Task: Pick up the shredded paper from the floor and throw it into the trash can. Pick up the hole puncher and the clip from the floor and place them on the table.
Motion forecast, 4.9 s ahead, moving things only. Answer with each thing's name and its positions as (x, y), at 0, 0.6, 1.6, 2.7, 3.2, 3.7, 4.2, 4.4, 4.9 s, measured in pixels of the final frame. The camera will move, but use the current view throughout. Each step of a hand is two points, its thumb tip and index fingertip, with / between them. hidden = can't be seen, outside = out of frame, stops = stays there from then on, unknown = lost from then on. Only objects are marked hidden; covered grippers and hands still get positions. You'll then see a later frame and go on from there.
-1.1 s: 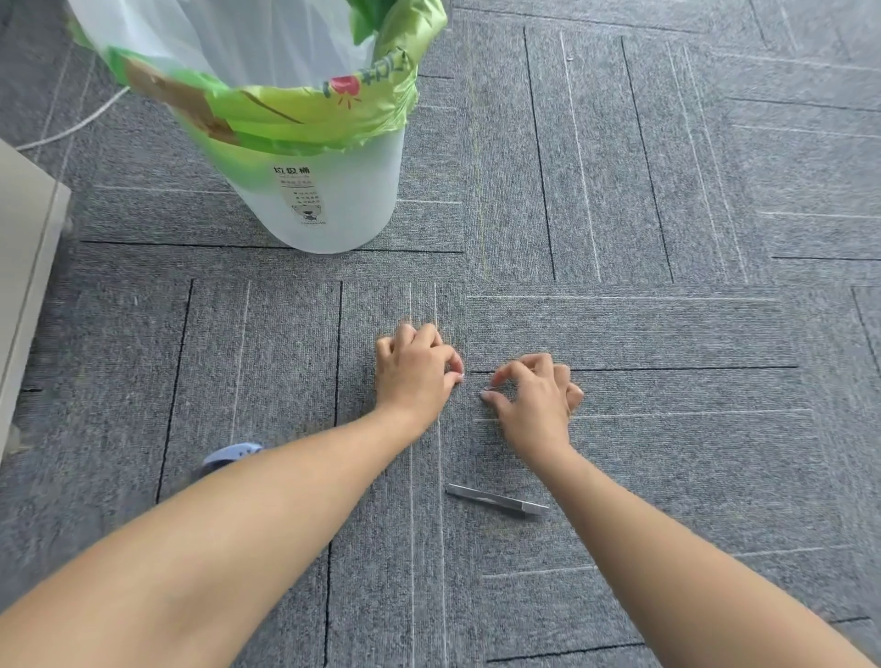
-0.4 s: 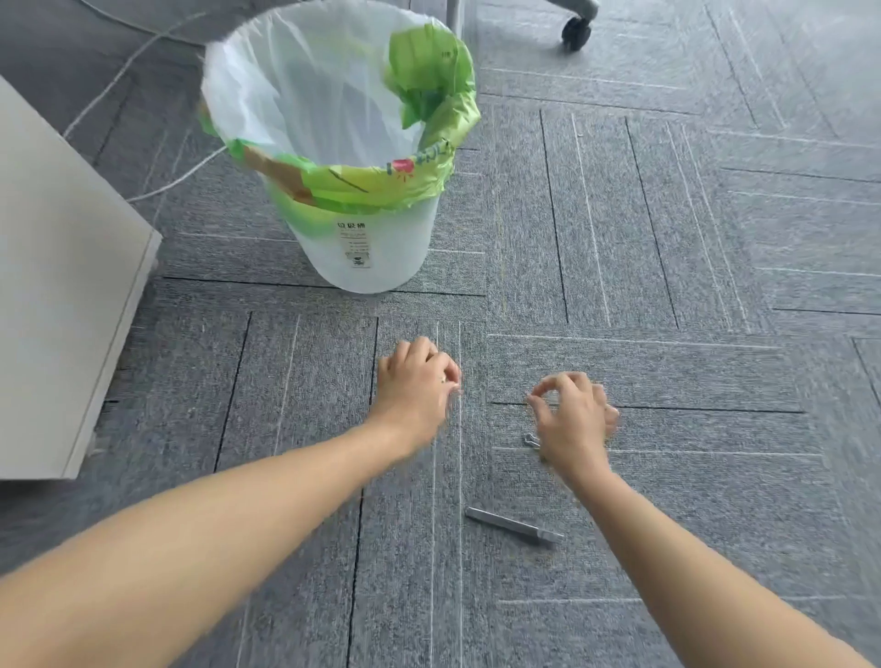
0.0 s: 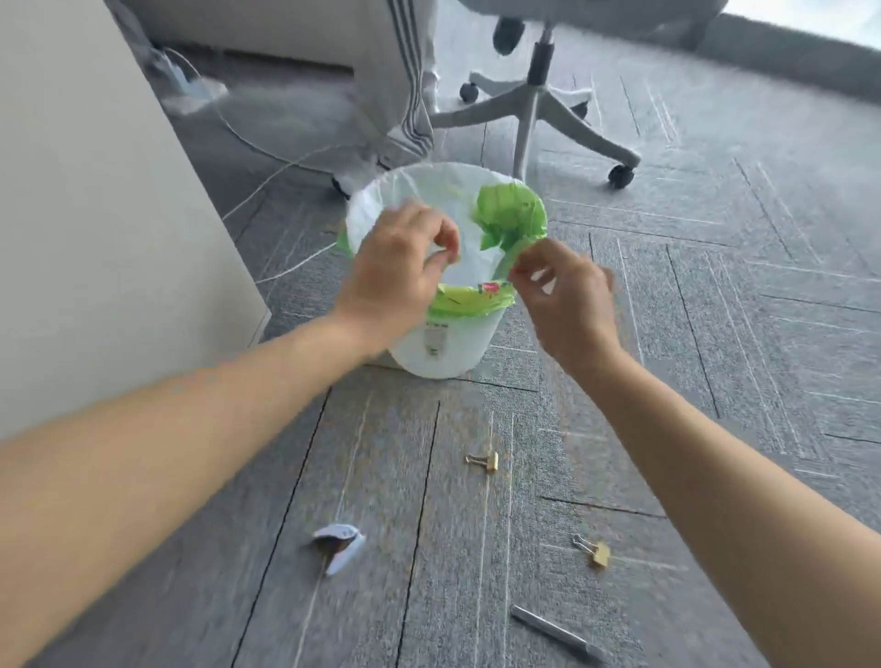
light blue hole puncher: (339, 545) (339, 545) (343, 533) (455, 494) (459, 504) (462, 514) (466, 524) (444, 519) (444, 498)
yellow binder clip: (486, 461) (486, 461) (484, 468) (537, 538) (675, 624) hidden hidden hidden hidden
yellow binder clip: (596, 552) (596, 552) (596, 552) (596, 552) (596, 552) (596, 552) (596, 552) (594, 550) (615, 549)
silver metal strip: (557, 634) (557, 634) (557, 634) (557, 634) (581, 644) (581, 642) (482, 542) (456, 547) (461, 524)
left hand: (444, 254)/(448, 252) (413, 237)/(439, 234) (359, 551)/(346, 501) (468, 491)/(464, 481) (570, 640)/(576, 603) (557, 622)/(554, 623) (489, 555)/(489, 536) (465, 551)/(465, 534) (468, 529)/(469, 516)
right hand: (510, 274)/(509, 270) (466, 253)/(455, 255) (483, 478)/(489, 447) (527, 523)/(532, 526) (660, 602)/(671, 608) (654, 606)/(650, 597) (580, 561)/(599, 535) (582, 557)/(598, 537) (602, 559)/(613, 558)

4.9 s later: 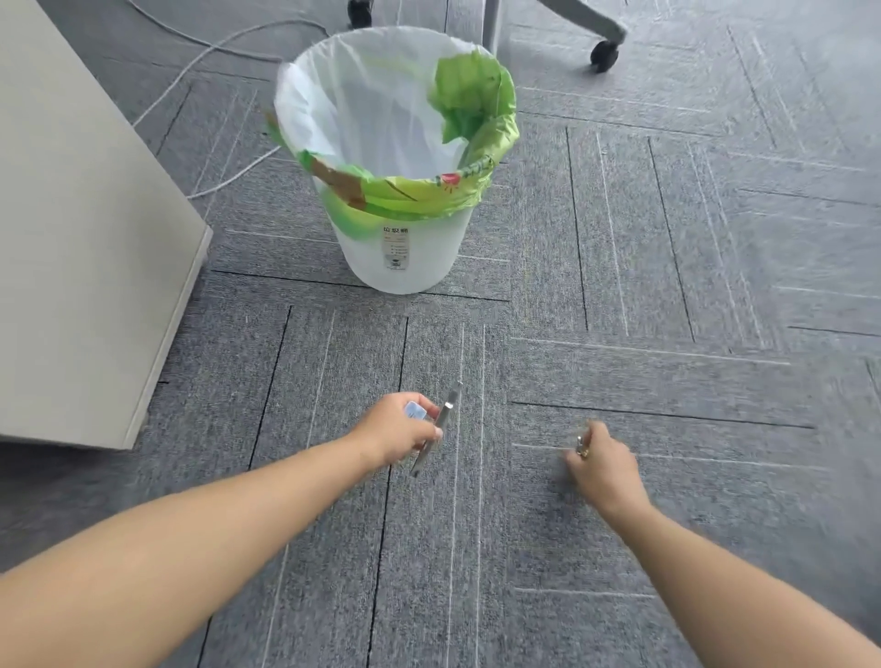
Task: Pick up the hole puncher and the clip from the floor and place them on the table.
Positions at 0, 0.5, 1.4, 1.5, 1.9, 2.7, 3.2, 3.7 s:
light blue hole puncher: (414, 410) (404, 302) hidden hidden hidden hidden hidden hidden
yellow binder clip: (582, 445) (557, 353) hidden hidden hidden hidden hidden hidden
silver metal strip: (434, 434) (439, 326) hidden hidden hidden hidden hidden hidden
left hand: (440, 437)/(440, 426) (447, 332)/(442, 310) unknown
right hand: (570, 455)/(580, 453) (559, 348)/(563, 345) unknown

